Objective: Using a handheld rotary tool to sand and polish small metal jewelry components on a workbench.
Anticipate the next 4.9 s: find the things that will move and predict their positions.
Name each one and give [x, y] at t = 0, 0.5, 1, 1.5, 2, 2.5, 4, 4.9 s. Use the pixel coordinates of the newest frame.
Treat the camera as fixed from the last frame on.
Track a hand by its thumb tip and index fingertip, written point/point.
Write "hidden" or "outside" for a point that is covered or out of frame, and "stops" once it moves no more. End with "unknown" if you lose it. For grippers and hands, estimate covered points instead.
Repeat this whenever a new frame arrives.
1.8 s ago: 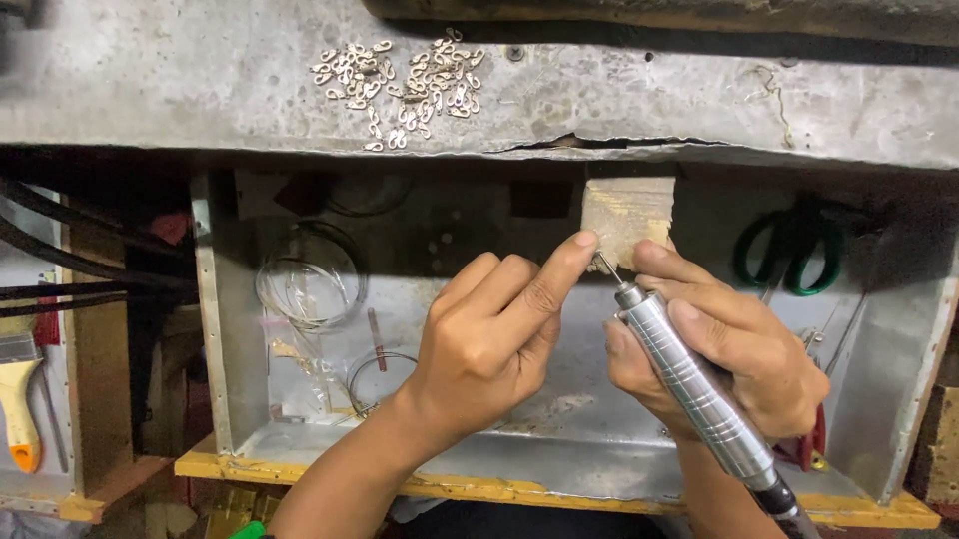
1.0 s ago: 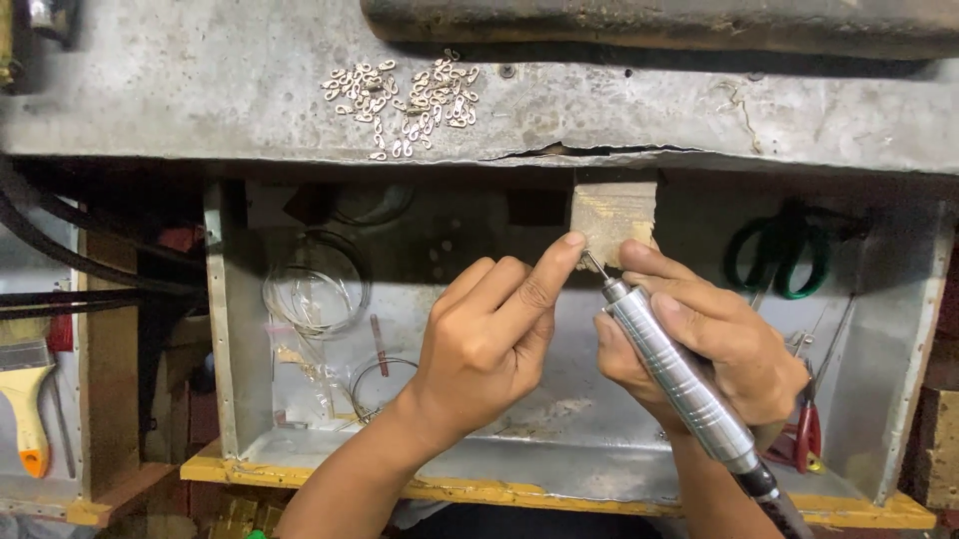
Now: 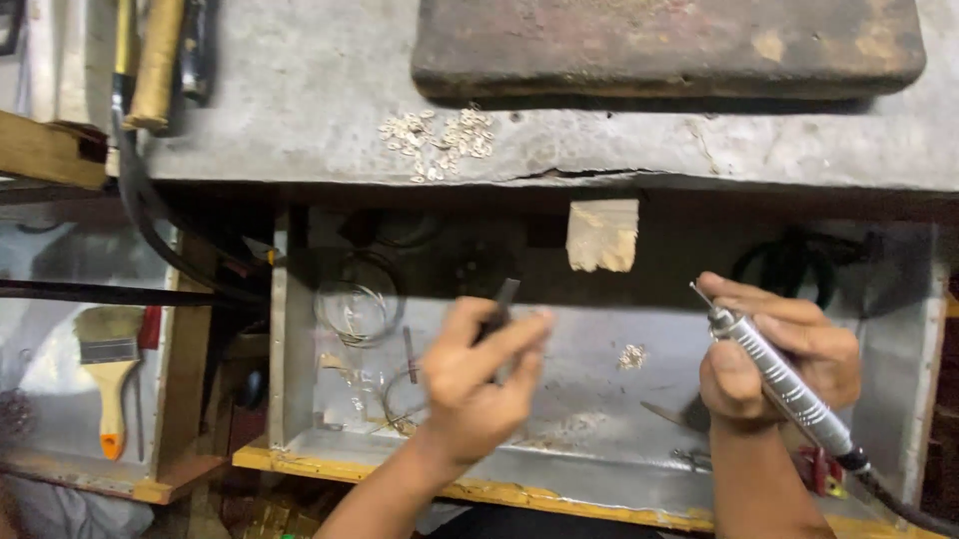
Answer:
silver rotary tool handpiece: [782, 383] [781, 384] [754, 375] [640, 378] [656, 360] [682, 353] [676, 366] [646, 345]
small pointed pliers: [499, 311] [610, 318] [620, 327] [534, 305] [534, 307] [565, 344] hidden hidden
small metal jewelry clasp: hidden hidden hidden hidden hidden [610, 300] [566, 240] [576, 242]
left hand: [531, 339]/[545, 320] [574, 352]/[591, 354] [600, 347]/[605, 350] [570, 325]/[572, 328] [548, 326]/[536, 252] [555, 338]/[592, 298] [531, 286]/[560, 230] [525, 287]/[569, 227]
right hand: [718, 337]/[767, 327] [722, 337]/[762, 325] [693, 329]/[733, 316] [566, 334]/[580, 330] [594, 305]/[598, 313] [617, 304]/[624, 306] [598, 322]/[646, 297] [579, 291]/[621, 286]

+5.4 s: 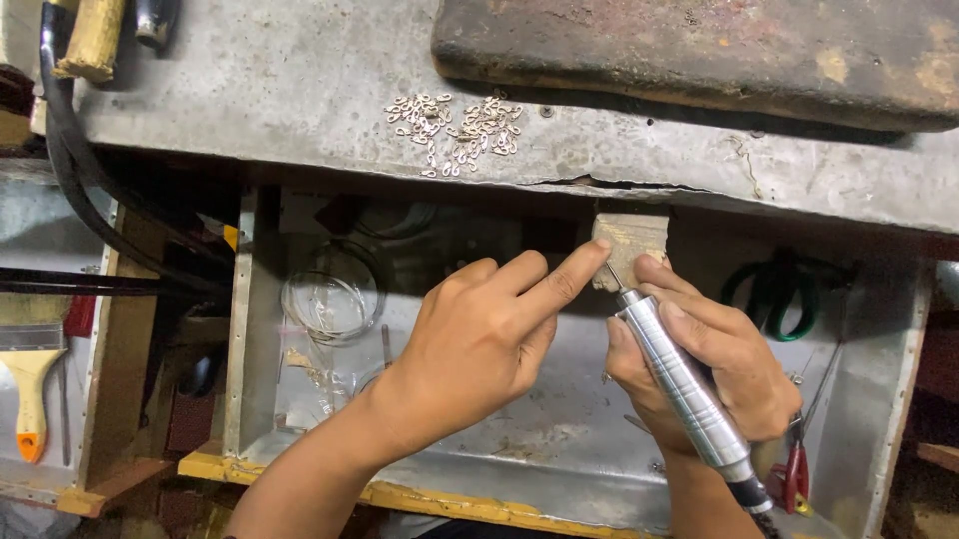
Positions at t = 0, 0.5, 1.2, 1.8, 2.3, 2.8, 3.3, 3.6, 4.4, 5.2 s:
silver rotary tool handpiece: [685, 382] [682, 383] [730, 440] [829, 423] [817, 423] [686, 435] [693, 432] [706, 426] [709, 430] [736, 404]
small pointed pliers: hidden hidden [398, 219] [622, 332] [660, 336] [541, 342] [548, 351] [568, 396] [584, 421] hidden
small metal jewelry clasp: hidden hidden hidden hidden hidden hidden [613, 358] [619, 358] [635, 359] [611, 266]
left hand: [539, 304]/[602, 247] [539, 308]/[601, 248] [405, 247]/[426, 117] [579, 371]/[598, 371] [621, 353]/[624, 374] [586, 353]/[585, 345] [606, 363]/[613, 353] [573, 413]/[588, 321] [584, 414]/[630, 356] [571, 305]/[603, 256]
right hand: [605, 313]/[662, 312] [611, 334]/[660, 315] [662, 389]/[709, 377] [785, 379]/[826, 362] [763, 372]/[807, 360] [604, 363]/[620, 374] [616, 360]/[620, 361] [634, 356]/[636, 353] [639, 359]/[643, 357] [652, 342]/[712, 331]

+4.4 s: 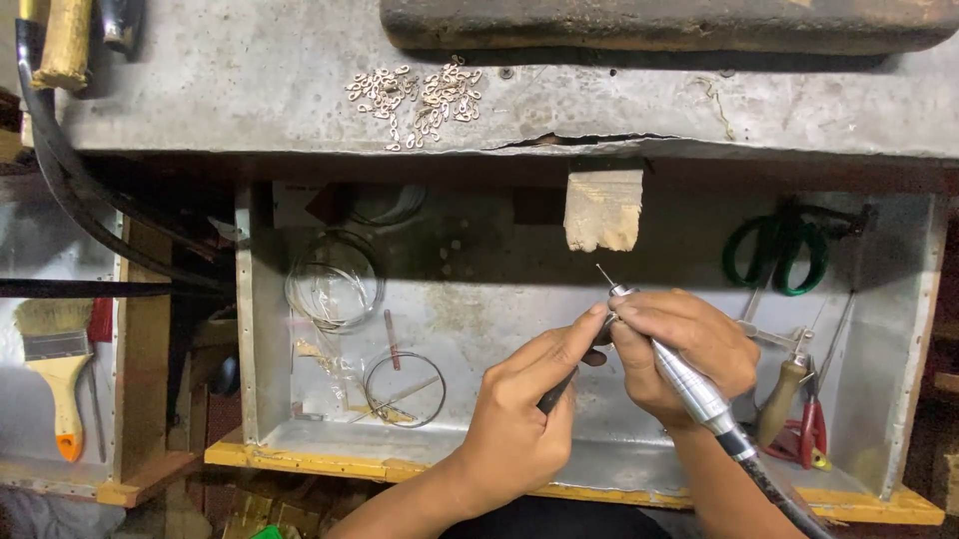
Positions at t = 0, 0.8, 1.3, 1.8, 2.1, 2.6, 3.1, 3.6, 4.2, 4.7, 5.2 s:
silver rotary tool handpiece: [688, 382] [705, 351] [667, 336] [662, 334] [666, 336] [666, 338] [666, 338] [683, 347] [742, 378] [827, 366] [806, 357]
small pointed pliers: [563, 382] hidden hidden hidden hidden hidden hidden hidden [372, 205] [613, 294] [645, 297]
small metal jewelry clasp: [611, 317] [574, 224] [580, 224] [582, 225] [582, 223] [582, 225] [582, 227] [580, 233] hidden hidden hidden
left hand: [566, 376]/[602, 313] [540, 267]/[564, 213] [530, 264]/[570, 212] [514, 269]/[571, 214] [517, 266]/[571, 212] [517, 271]/[573, 213] [527, 268]/[574, 214] [518, 270]/[572, 213] [385, 221]/[354, 91] [604, 325]/[611, 326] [605, 331]/[619, 336]
right hand: [616, 317]/[620, 315] [622, 297]/[678, 279] [589, 290]/[642, 270] [594, 284]/[640, 264] [596, 282]/[641, 266] [592, 277]/[636, 272] [589, 274]/[637, 274] [599, 299]/[656, 278] [674, 323]/[726, 317] [776, 322]/[816, 303] [745, 314]/[787, 299]

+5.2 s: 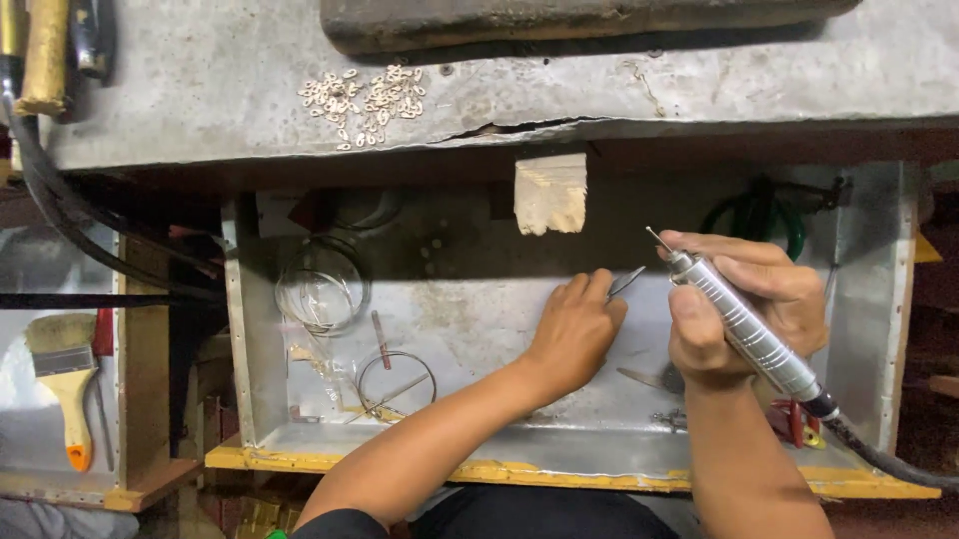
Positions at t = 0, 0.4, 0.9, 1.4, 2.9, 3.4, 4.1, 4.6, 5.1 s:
silver rotary tool handpiece: [745, 325] [655, 361] [643, 362] [657, 355] [676, 327] [617, 315] [609, 307] [607, 306] [634, 314]
small pointed pliers: [620, 284] [484, 283] [492, 343] [527, 367] hidden hidden hidden hidden hidden
small metal jewelry clasp: hidden hidden hidden [580, 306] [513, 222] [521, 216] [525, 217] [525, 217] [495, 199]
left hand: [584, 321]/[597, 324] [532, 301]/[531, 312] [519, 336]/[512, 259] [529, 364]/[560, 299] [491, 267]/[500, 211] [478, 257]/[508, 207] [482, 251]/[508, 208] [481, 253]/[508, 209] [468, 246]/[471, 193]
right hand: [686, 287]/[726, 270] [567, 313]/[563, 322] [556, 321]/[569, 316] [572, 316]/[591, 309] [596, 291]/[644, 266] [552, 286]/[586, 246] [536, 272]/[578, 250] [536, 267]/[577, 250] [557, 286]/[603, 255]

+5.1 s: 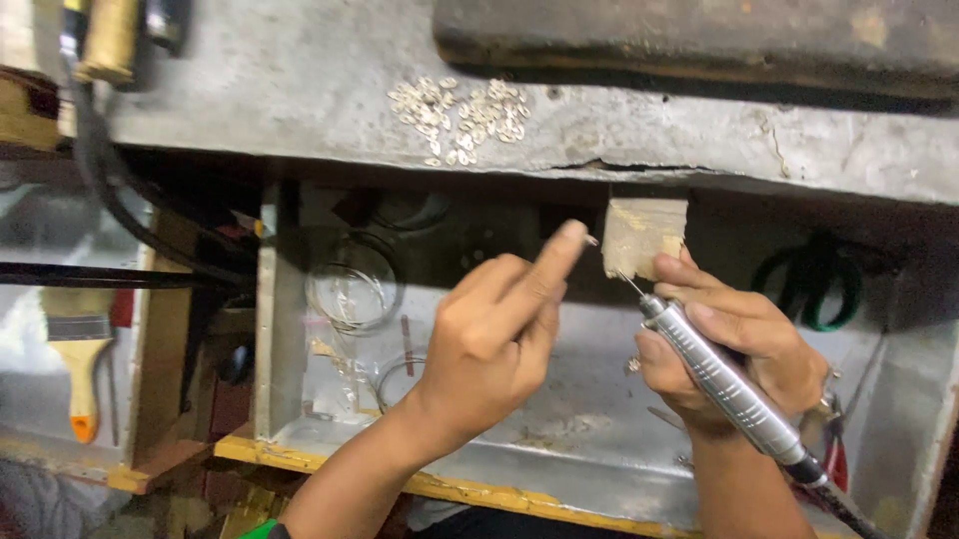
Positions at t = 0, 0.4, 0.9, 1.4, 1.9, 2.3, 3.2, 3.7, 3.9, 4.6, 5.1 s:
silver rotary tool handpiece: [724, 382] [765, 411] [865, 406] [826, 402] [696, 429] [727, 428] [734, 428] [762, 408] [717, 390] [703, 376] [705, 376]
small pointed pliers: hidden [406, 272] [642, 325] [645, 315] [560, 341] [585, 395] [595, 413] hidden hidden hidden hidden
small metal jewelry clasp: hidden hidden hidden hidden [617, 356] [627, 356] [649, 355] [614, 258] stops
left hand: [548, 282]/[572, 232] [427, 249]/[422, 140] [597, 358]/[611, 363] [615, 360]/[625, 360] [608, 360]/[610, 360] [591, 407]/[602, 322] [588, 404]/[640, 352] [572, 298]/[607, 247] [558, 292]/[606, 248] stops
right hand: [633, 334]/[697, 313] [671, 366]/[725, 345] [796, 350]/[841, 335] [749, 348]/[802, 337] [613, 369]/[624, 356] [641, 358]/[648, 354] [648, 360]/[658, 353] [682, 328]/[739, 335] [624, 336]/[692, 316] [615, 320]/[680, 310] [618, 322]/[684, 308]

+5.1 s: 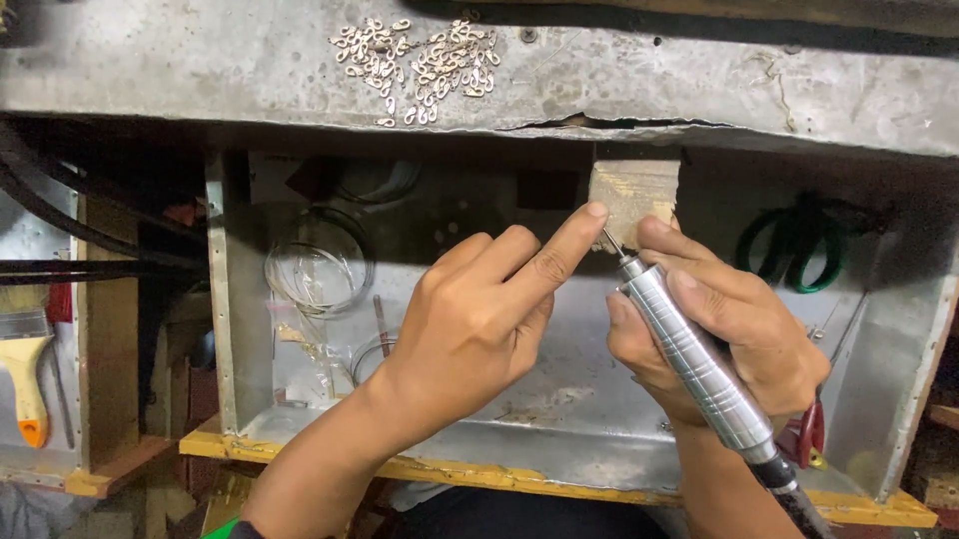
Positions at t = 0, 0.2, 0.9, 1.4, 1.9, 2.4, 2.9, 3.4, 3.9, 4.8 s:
silver rotary tool handpiece: [698, 356] [699, 358] [697, 357] [696, 357] [698, 360] [756, 397] [861, 400] [851, 387] [802, 345] [692, 325]
small pointed pliers: hidden hidden hidden hidden hidden [423, 248] [539, 297] [341, 170] [99, 307] [374, 365]
left hand: [535, 267]/[593, 215] [536, 267]/[593, 215] [536, 264]/[592, 215] [532, 260]/[593, 216] [535, 259]/[592, 217] [447, 224]/[450, 110] [558, 337]/[567, 320] [316, 206]/[379, 114] [181, 260]/[190, 265] [388, 393]/[399, 379]
right hand: [602, 298]/[676, 282] [600, 294]/[676, 284] [601, 300]/[672, 286] [619, 300]/[670, 277] [609, 288]/[674, 289] [671, 326]/[728, 330] [802, 347]/[833, 324] [791, 340]/[836, 315] [774, 299]/[778, 309] [679, 297]/[663, 308]

